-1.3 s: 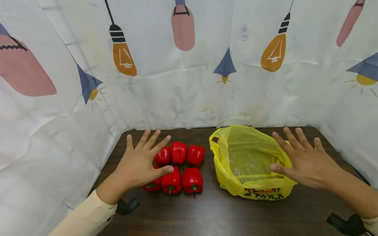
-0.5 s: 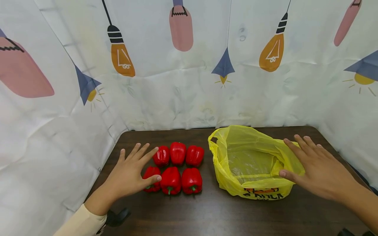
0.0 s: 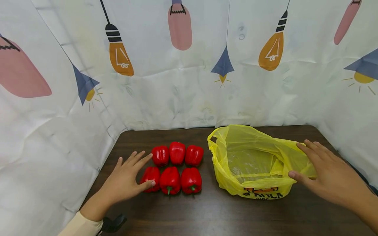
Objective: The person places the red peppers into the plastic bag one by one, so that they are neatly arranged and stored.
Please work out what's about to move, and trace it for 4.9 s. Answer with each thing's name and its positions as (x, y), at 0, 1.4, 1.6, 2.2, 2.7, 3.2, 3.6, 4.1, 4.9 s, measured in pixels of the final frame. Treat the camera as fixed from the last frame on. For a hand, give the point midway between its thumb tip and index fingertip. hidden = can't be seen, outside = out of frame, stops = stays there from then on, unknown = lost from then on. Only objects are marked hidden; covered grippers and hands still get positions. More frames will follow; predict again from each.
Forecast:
red bell pepper: (151, 179) (151, 179) (151, 179) (151, 179) (151, 179) (150, 179) (150, 179) (151, 171) (171, 165)
left hand: (146, 171) (144, 179) (145, 179) (144, 180) (144, 179) (143, 180) (142, 180) (141, 173) (162, 165)
right hand: (292, 159) (327, 170) (321, 174) (311, 171) (305, 169) (303, 171) stops

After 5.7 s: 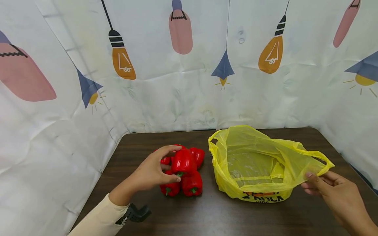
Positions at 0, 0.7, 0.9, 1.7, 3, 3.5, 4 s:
yellow plastic bag: (257, 165) (257, 165) (257, 165) (258, 165) (258, 165) (262, 165) (267, 162)
red bell pepper: (184, 162) (200, 162) (204, 162) (218, 163) (240, 166) (246, 165) (252, 166)
left hand: (175, 164) (191, 163) (195, 163) (210, 164) (233, 167) (239, 165) (246, 167)
right hand: (305, 172) (304, 173) (304, 173) (304, 172) (300, 173) (298, 173) (296, 174)

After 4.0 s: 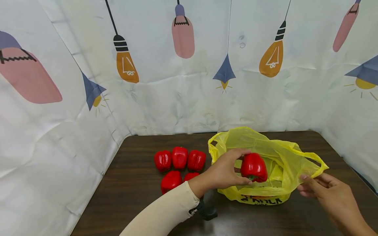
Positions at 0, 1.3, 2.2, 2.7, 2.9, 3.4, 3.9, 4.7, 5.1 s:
yellow plastic bag: (268, 164) (258, 147) (257, 148) (257, 151) (258, 152) (259, 151) (261, 166) stops
red bell pepper: (254, 168) (266, 168) (272, 170) (273, 173) (282, 177) stops
left hand: (247, 169) (260, 169) (267, 171) (269, 175) (270, 175) (271, 174) (268, 171) (240, 164) (227, 163)

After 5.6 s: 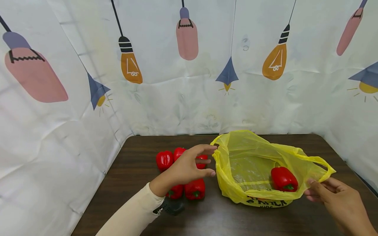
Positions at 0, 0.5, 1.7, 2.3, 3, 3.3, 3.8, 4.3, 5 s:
red bell pepper: (165, 161) (165, 161) (165, 161) (165, 161) (164, 160) (164, 160) (163, 160) (163, 155) (171, 151)
left hand: (210, 162) (192, 160) (161, 159) (153, 159) (155, 161) (155, 162) (154, 162) (154, 157) (162, 152)

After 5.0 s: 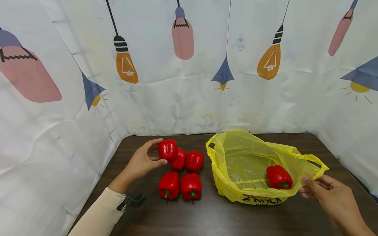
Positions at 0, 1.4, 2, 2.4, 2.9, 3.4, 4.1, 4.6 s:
red bell pepper: (168, 150) (188, 143) (199, 144) (207, 144) (218, 146) (230, 150) (240, 154) (249, 154)
left hand: (158, 152) (179, 144) (190, 144) (198, 145) (210, 147) (221, 151) (232, 154) (242, 155)

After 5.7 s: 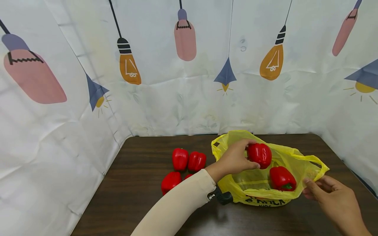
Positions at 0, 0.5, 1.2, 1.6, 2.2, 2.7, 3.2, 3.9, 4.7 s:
red bell pepper: (259, 156) (261, 156) (264, 158) (261, 157) (262, 156) (265, 158) stops
left hand: (254, 156) (257, 156) (261, 159) (257, 157) (258, 156) (260, 154) (268, 157) (254, 159) (226, 162)

